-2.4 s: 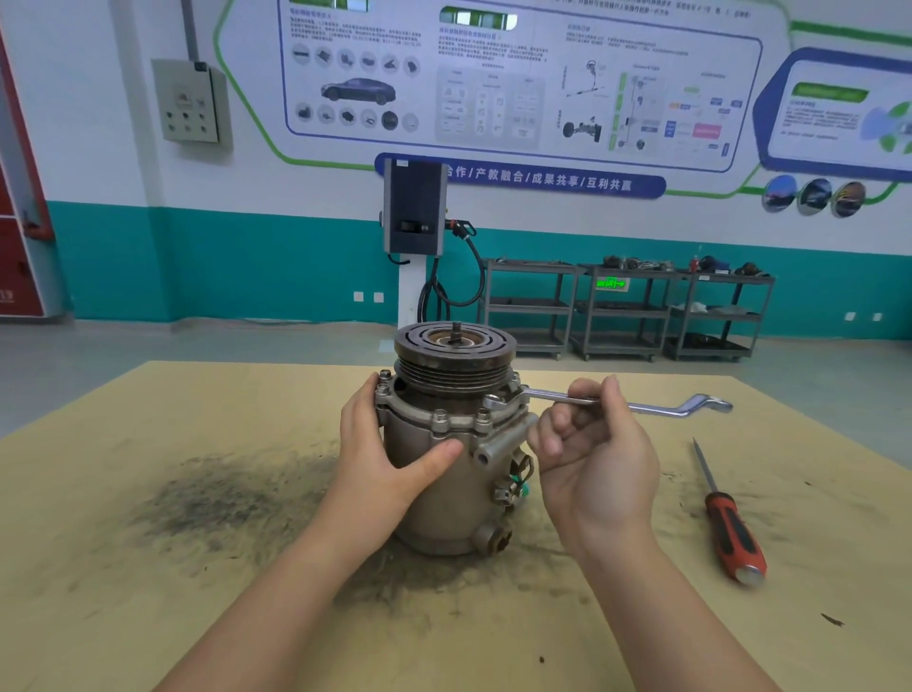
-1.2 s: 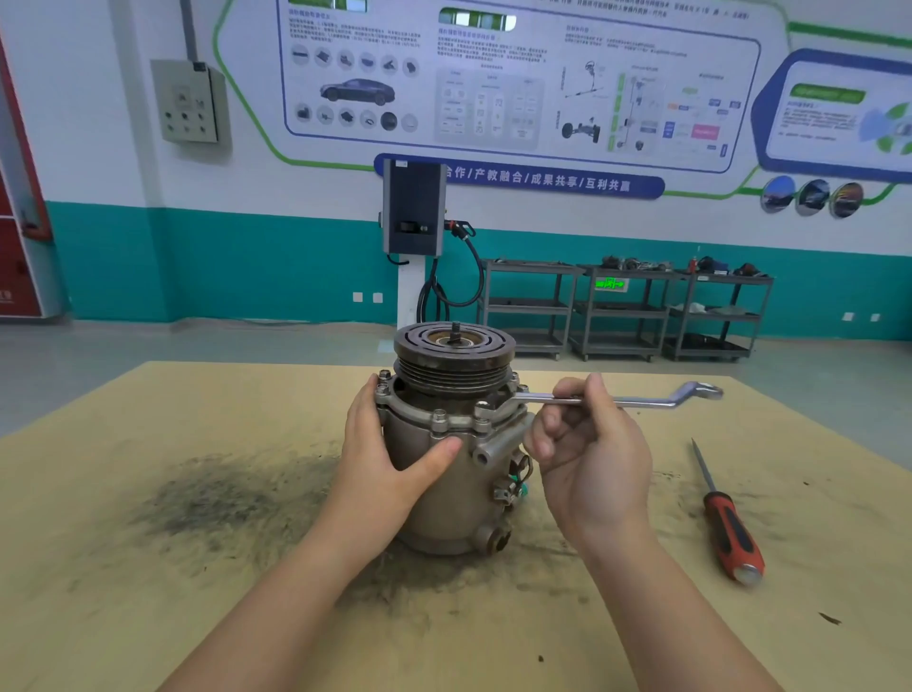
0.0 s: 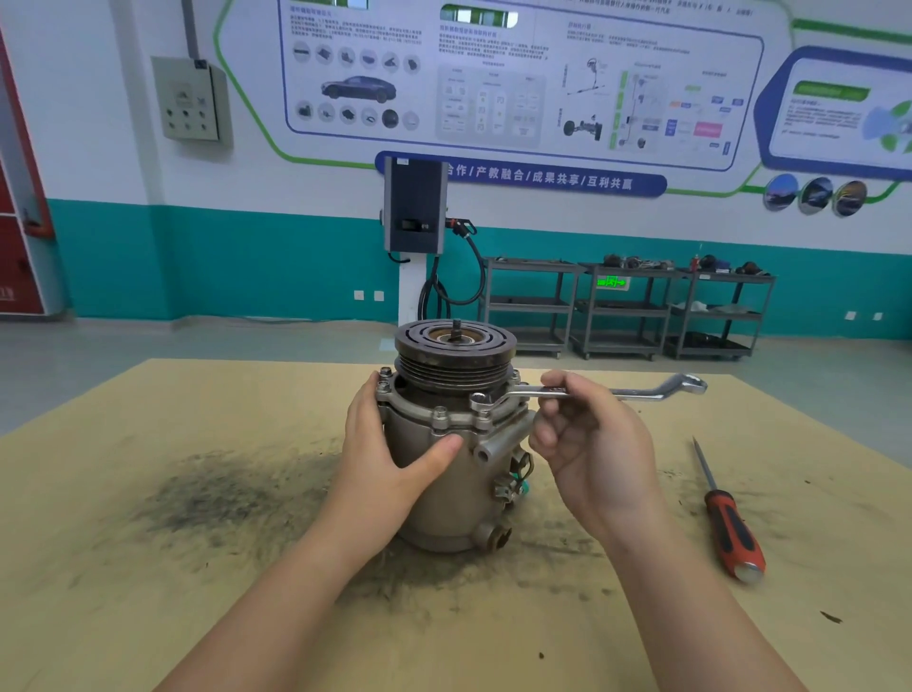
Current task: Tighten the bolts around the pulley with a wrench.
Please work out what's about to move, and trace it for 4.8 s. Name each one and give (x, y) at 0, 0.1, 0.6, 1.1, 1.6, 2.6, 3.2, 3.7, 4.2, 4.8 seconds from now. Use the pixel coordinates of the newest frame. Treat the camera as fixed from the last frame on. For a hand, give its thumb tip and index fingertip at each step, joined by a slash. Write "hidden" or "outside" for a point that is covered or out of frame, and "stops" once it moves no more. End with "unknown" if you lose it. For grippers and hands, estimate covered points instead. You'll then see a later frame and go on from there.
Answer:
silver offset ring wrench: (591, 394) (589, 396) (591, 477) (612, 429) (593, 382) (643, 393) (590, 387) (570, 455) (494, 437) (564, 374)
metal compressor with pulley: (453, 438) (453, 438) (454, 439) (453, 438) (451, 437) (428, 430) (427, 432) (426, 435) (417, 435) (419, 434)
left hand: (461, 441)/(392, 364) (468, 436)/(392, 364) (461, 441)/(385, 362) (463, 440)/(385, 363) (462, 439)/(382, 359) (355, 400)/(323, 353) (456, 442)/(381, 377) (455, 450)/(386, 367) (456, 436)/(386, 357) (444, 450)/(379, 355)
right hand: (561, 376)/(541, 381) (559, 383)/(551, 375) (578, 402)/(539, 443) (592, 354)/(558, 407) (549, 343)/(546, 380) (589, 372)/(574, 379) (538, 381)/(572, 391) (529, 420)/(542, 440) (458, 399)/(443, 405) (544, 375)/(533, 379)

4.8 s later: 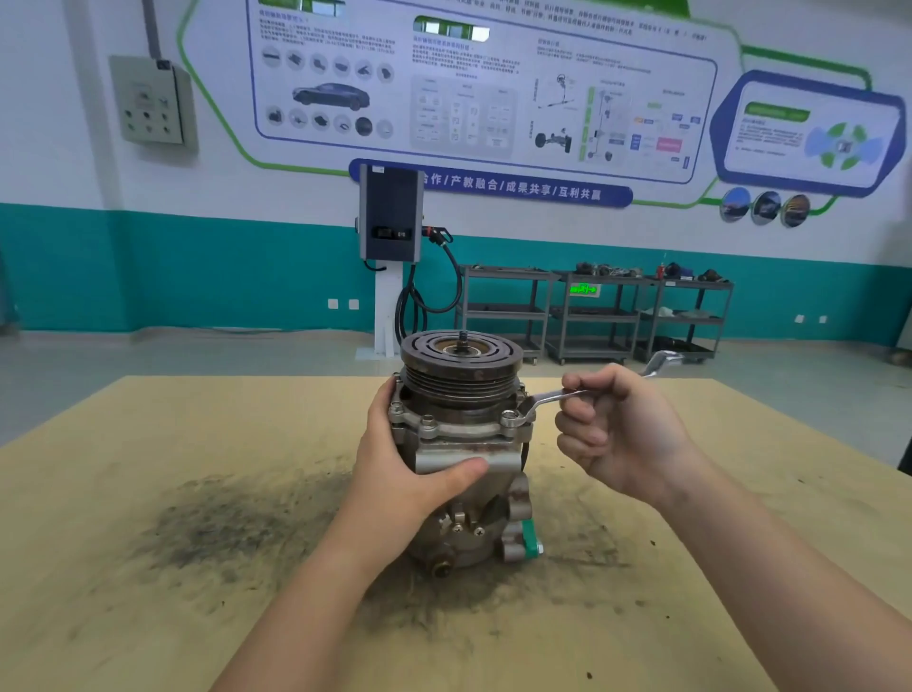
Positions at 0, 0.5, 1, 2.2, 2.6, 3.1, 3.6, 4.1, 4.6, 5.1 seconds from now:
silver offset ring wrench: (598, 387) (623, 463) (476, 440) (619, 424) (546, 491) (628, 427) (613, 408) (624, 401) (630, 458) (608, 426)
left hand: (488, 468)/(411, 371) (493, 473)/(412, 372) (474, 458)/(453, 399) (480, 465)/(404, 370) (486, 464)/(415, 377) (482, 464)/(407, 374) stops
right hand: (576, 387)/(569, 392) (581, 441)/(562, 457) (472, 420)/(464, 419) (597, 375)/(569, 413) (515, 442)/(507, 450) (589, 396)/(554, 407) (594, 393)/(587, 400) (621, 364)/(573, 398) (624, 398)/(584, 451) (561, 408)/(542, 419)

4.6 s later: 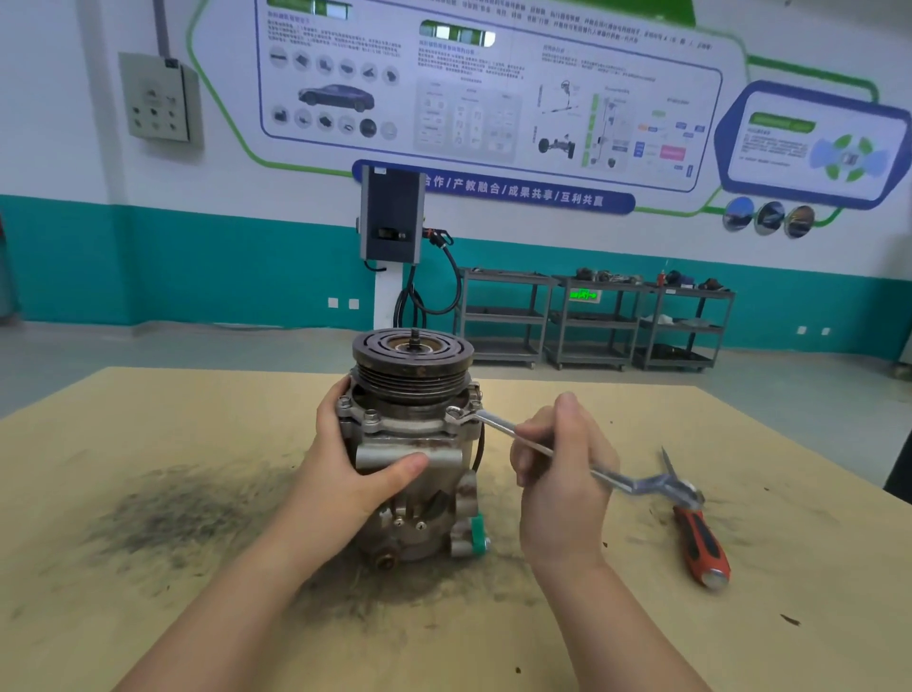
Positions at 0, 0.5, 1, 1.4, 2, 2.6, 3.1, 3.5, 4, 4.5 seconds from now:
silver offset ring wrench: (560, 457) (529, 424) (562, 413) (536, 470) (588, 403) (552, 443) (519, 420) (544, 406) (566, 418) (462, 461)
left hand: (423, 458)/(357, 365) (425, 462)/(354, 368) (429, 463)/(356, 367) (431, 462)/(357, 370) (482, 458)/(334, 379) (431, 460)/(333, 366) (423, 447)/(352, 395) (411, 451)/(351, 401) (432, 452)/(357, 415) (449, 451)/(358, 417)
right hand: (558, 398)/(517, 449) (487, 405)/(466, 415) (541, 396)/(531, 413) (485, 422)/(478, 455) (565, 377)/(545, 391) (513, 403)/(503, 431) (465, 403)/(465, 406) (524, 387)/(499, 394) (548, 392)/(519, 410) (430, 424)/(413, 432)

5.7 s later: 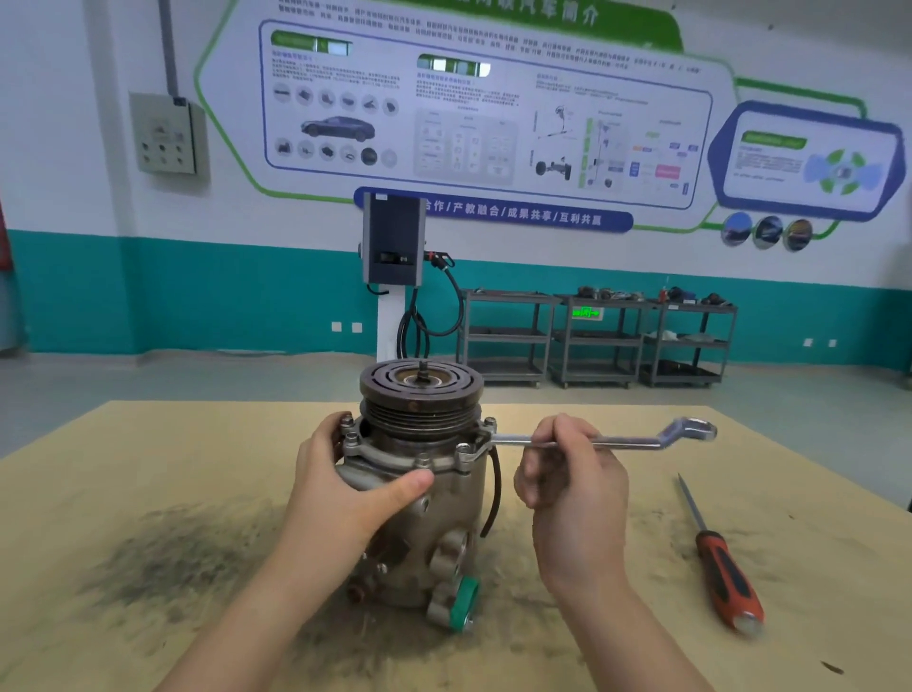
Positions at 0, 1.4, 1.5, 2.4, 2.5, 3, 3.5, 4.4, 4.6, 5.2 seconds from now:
silver offset ring wrench: (581, 442) (582, 416) (582, 419) (461, 501) (547, 464) (597, 457) (569, 443) (612, 443) (609, 433) (596, 453)
left hand: (437, 477)/(355, 403) (519, 526)/(356, 423) (502, 518)/(353, 421) (456, 467)/(340, 414) (492, 486)/(339, 424) (467, 497)/(356, 421) (461, 483)/(358, 425) (439, 478)/(377, 421) (411, 469)/(352, 400) (433, 484)/(366, 401)
right hand: (550, 420)/(531, 450) (574, 400)/(579, 417) (575, 402)/(582, 421) (420, 458)/(454, 507) (504, 423)/(497, 464) (565, 443)/(561, 448) (551, 442)/(546, 440) (575, 431)/(573, 432) (573, 422)/(584, 425) (572, 446)/(582, 452)

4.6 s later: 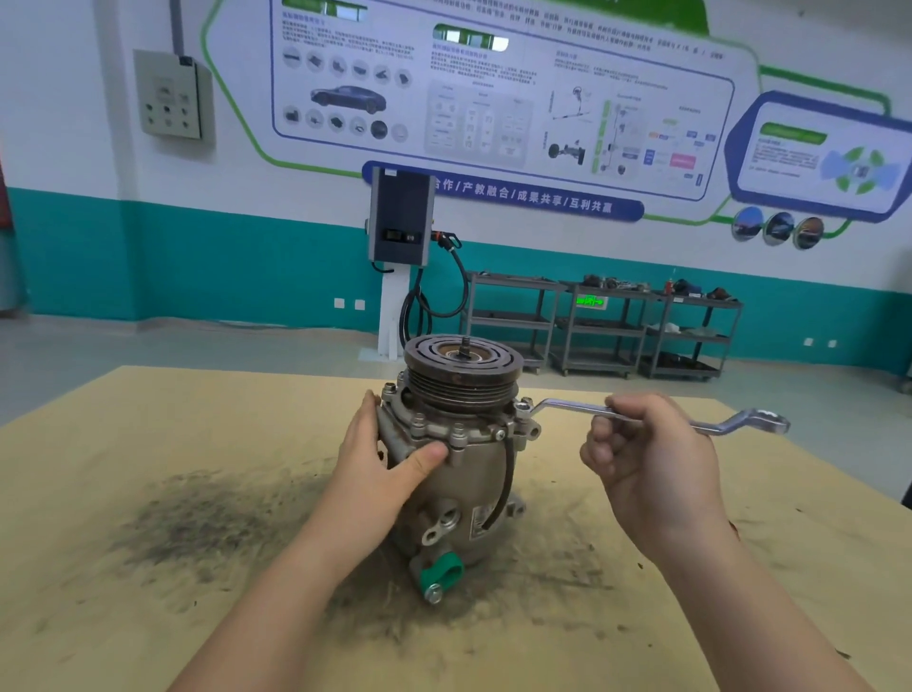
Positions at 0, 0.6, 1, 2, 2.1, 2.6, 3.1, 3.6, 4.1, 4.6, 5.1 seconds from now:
silver offset ring wrench: (644, 419) (630, 438) (442, 445) (623, 430) (627, 454) (629, 432) (621, 416) (627, 408) (602, 472) (629, 414) (623, 411)
left hand: (446, 446)/(379, 375) (468, 461)/(393, 377) (463, 471)/(420, 392) (455, 454)/(380, 386) (454, 452)/(382, 387) (461, 452)/(384, 390) (458, 455)/(383, 387) (455, 453)/(375, 385) (457, 454)/(381, 386) (452, 454)/(389, 388) (444, 454)/(386, 387)
right hand: (606, 407)/(619, 411) (604, 431)/(615, 437) (444, 440)/(444, 437) (606, 418)/(591, 420) (613, 430)/(588, 439) (590, 405)/(564, 412) (603, 407)/(593, 407) (604, 390)/(576, 403) (581, 435)/(571, 462) (601, 393)/(570, 403) (603, 398)/(592, 405)

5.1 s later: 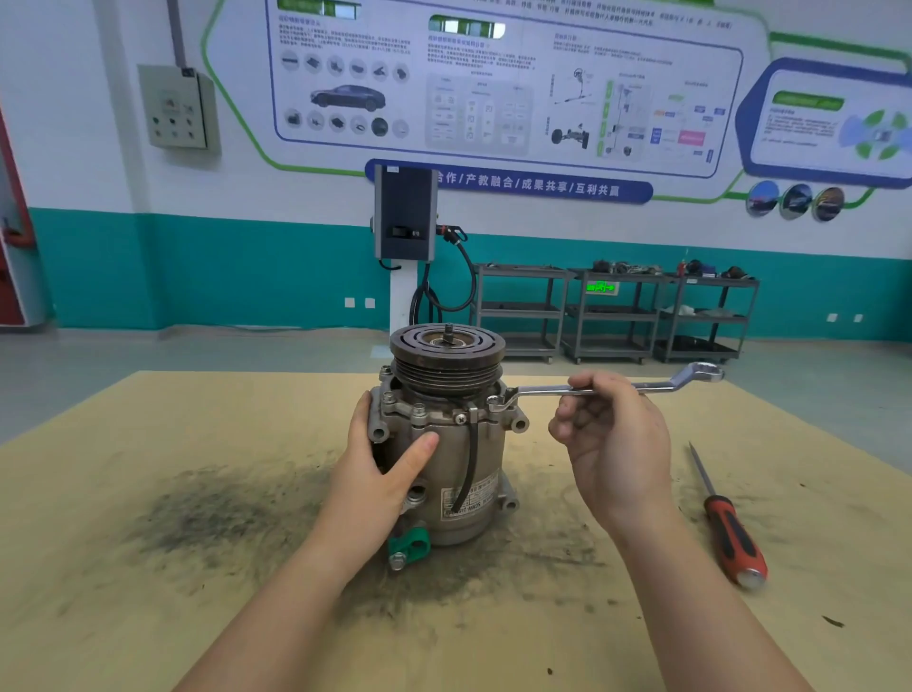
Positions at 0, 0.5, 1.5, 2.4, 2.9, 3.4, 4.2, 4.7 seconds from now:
silver offset ring wrench: (601, 390) (591, 448) (615, 392) (597, 396) (579, 431) (624, 415) (590, 378) (592, 441)
left hand: (430, 438)/(377, 378) (431, 439)/(374, 378) (429, 438)/(375, 377) (431, 439)/(378, 377) (429, 435)/(378, 378) (490, 430)/(367, 361) (489, 425)/(380, 347) (475, 423)/(400, 376)
right hand: (585, 378)/(568, 384) (576, 414)/(554, 433) (617, 382)/(592, 386) (604, 379)/(579, 389) (563, 403)/(541, 425) (604, 379)/(580, 406) (582, 349)/(579, 380) (582, 410)/(561, 450)

